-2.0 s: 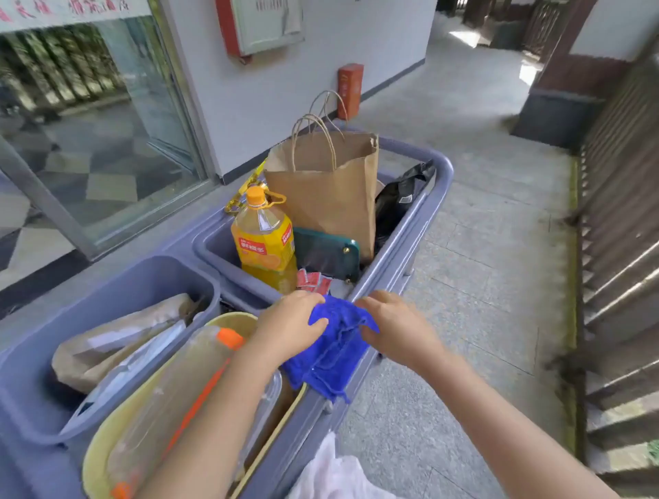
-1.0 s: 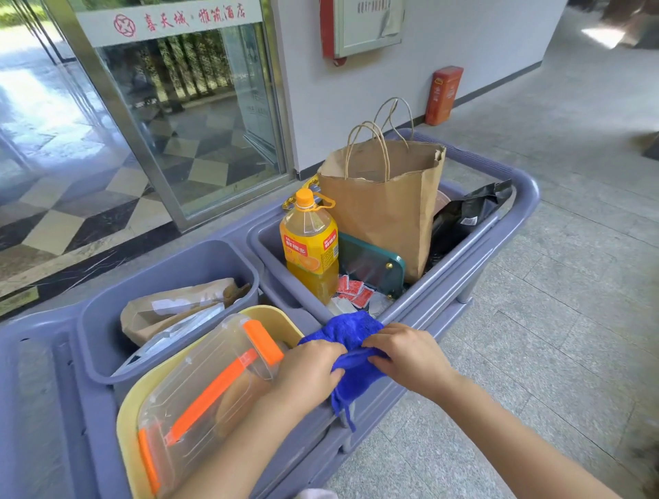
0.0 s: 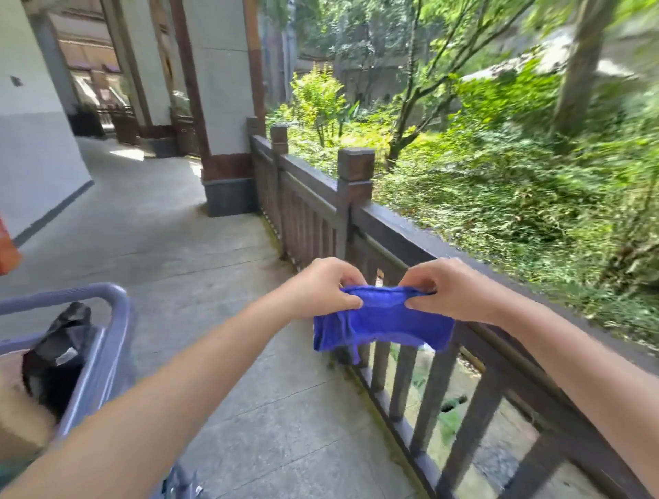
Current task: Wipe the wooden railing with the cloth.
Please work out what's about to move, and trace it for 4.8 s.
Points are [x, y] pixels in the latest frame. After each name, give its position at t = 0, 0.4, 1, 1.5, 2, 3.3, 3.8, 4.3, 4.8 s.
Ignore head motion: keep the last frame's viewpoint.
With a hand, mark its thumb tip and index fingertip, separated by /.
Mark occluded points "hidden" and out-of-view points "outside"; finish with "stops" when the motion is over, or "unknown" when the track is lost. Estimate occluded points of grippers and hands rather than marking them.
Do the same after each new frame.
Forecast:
blue cloth: [382, 316] [618, 314] outside outside outside [559, 327] [451, 262] [433, 247] [396, 225]
left hand: [358, 300]/[366, 299] [587, 286]/[592, 285] outside outside outside [594, 341]/[606, 326] [484, 265]/[478, 255] [449, 253]/[459, 248] [403, 227]/[412, 228]
right hand: [411, 301]/[402, 299] outside/[649, 291] outside outside outside [625, 356]/outside [510, 286]/[535, 284] [470, 266]/[494, 266] [421, 236]/[440, 239]

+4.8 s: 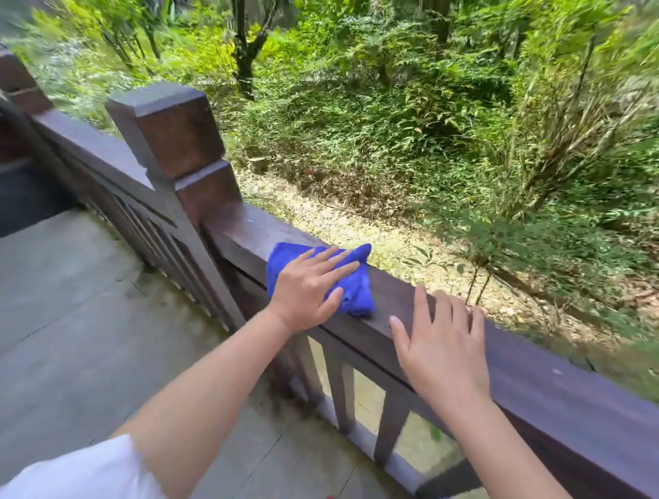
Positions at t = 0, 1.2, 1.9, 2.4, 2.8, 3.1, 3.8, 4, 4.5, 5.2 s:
blue cloth: [320, 278] [243, 228] [279, 256] [252, 261] [104, 269] outside [73, 171] [105, 156] [152, 176] [121, 158]
left hand: [339, 285]/[353, 270] [262, 219]/[253, 204] [276, 276]/[278, 233] [234, 275]/[248, 252] [86, 278]/[99, 258] outside [53, 169]/[71, 156] [85, 155]/[103, 143] [137, 164]/[159, 155] [112, 150]/[124, 137]
right hand: [398, 317]/[426, 289] [296, 261]/[340, 240] [290, 259]/[291, 226] [255, 265]/[257, 254] [115, 260]/[112, 247] [14, 234]/[9, 223] [81, 169]/[84, 157] [111, 157]/[115, 148] [158, 172]/[172, 172] [122, 149]/[143, 141]

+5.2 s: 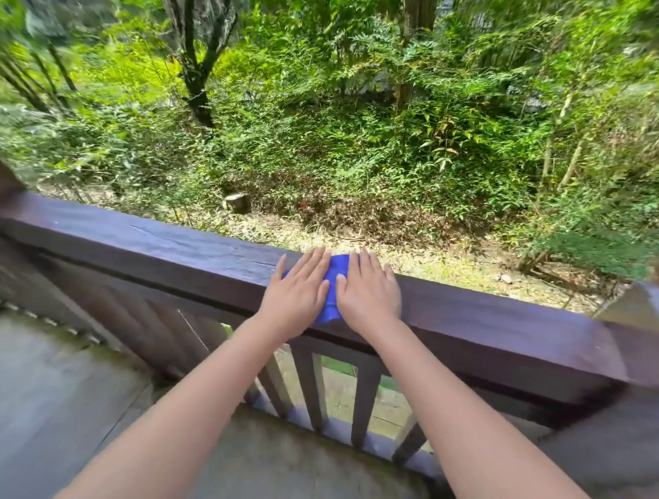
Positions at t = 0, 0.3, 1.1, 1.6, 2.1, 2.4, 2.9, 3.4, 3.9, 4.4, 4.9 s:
blue cloth: [334, 286] [333, 285] [263, 268] [238, 262] [114, 231] [120, 229] [59, 213] [42, 211] [24, 205] [14, 206] [8, 215]
left hand: [325, 278]/[325, 248] [379, 289]/[380, 262] [288, 276]/[296, 256] [259, 267]/[276, 250] [135, 223]/[142, 212] [142, 227]/[156, 212] [74, 208]/[94, 200] [57, 208]/[75, 195] [32, 195]/[33, 188] [10, 225]/[14, 193] outside/[10, 207]
right hand: [341, 272]/[356, 248] [451, 296]/[460, 268] [339, 283]/[356, 258] [307, 272]/[328, 251] [183, 249]/[214, 228] [155, 240]/[192, 233] [103, 225]/[147, 213] [67, 221]/[114, 209] [58, 220]/[94, 201] [8, 207]/[17, 185] [8, 218]/[17, 214]

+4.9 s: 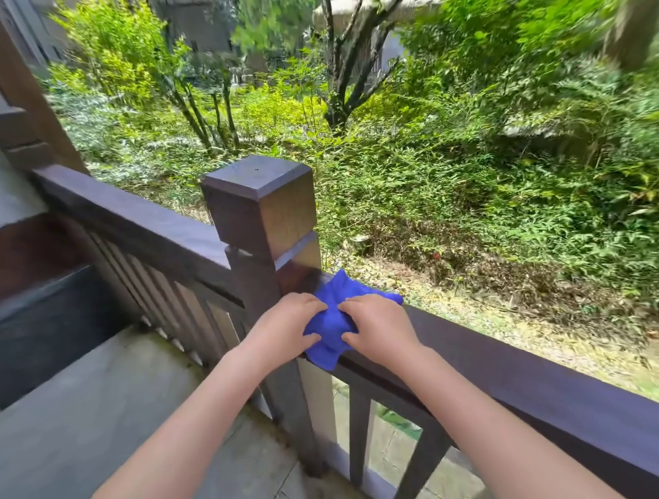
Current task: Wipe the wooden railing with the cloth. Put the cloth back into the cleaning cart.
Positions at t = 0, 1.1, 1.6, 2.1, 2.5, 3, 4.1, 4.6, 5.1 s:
blue cloth: [335, 317] outside hidden hidden hidden hidden hidden hidden hidden
left hand: [319, 331]/[326, 301] outside unknown
right hand: [348, 329]/[349, 319] outside unknown

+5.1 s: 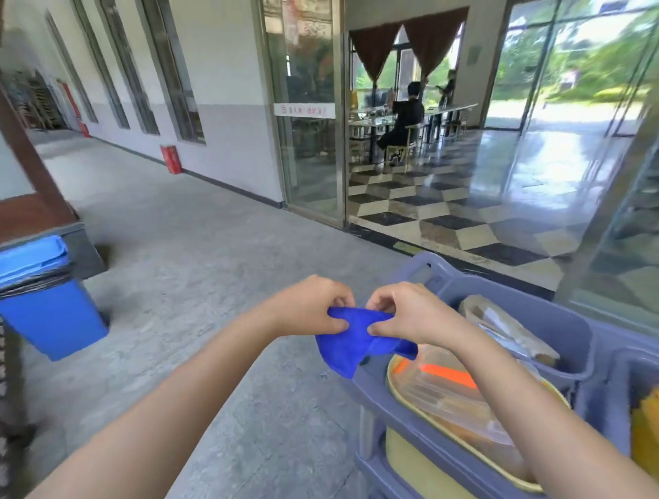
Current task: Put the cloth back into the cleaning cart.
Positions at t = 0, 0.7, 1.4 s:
blue cloth: [358, 337] [510, 349] [627, 465]
left hand: [339, 319]/[349, 312] [502, 323]/[516, 327] [622, 432]/[640, 444]
right hand: [369, 327]/[368, 317] [532, 349]/[539, 339] [655, 482]/outside

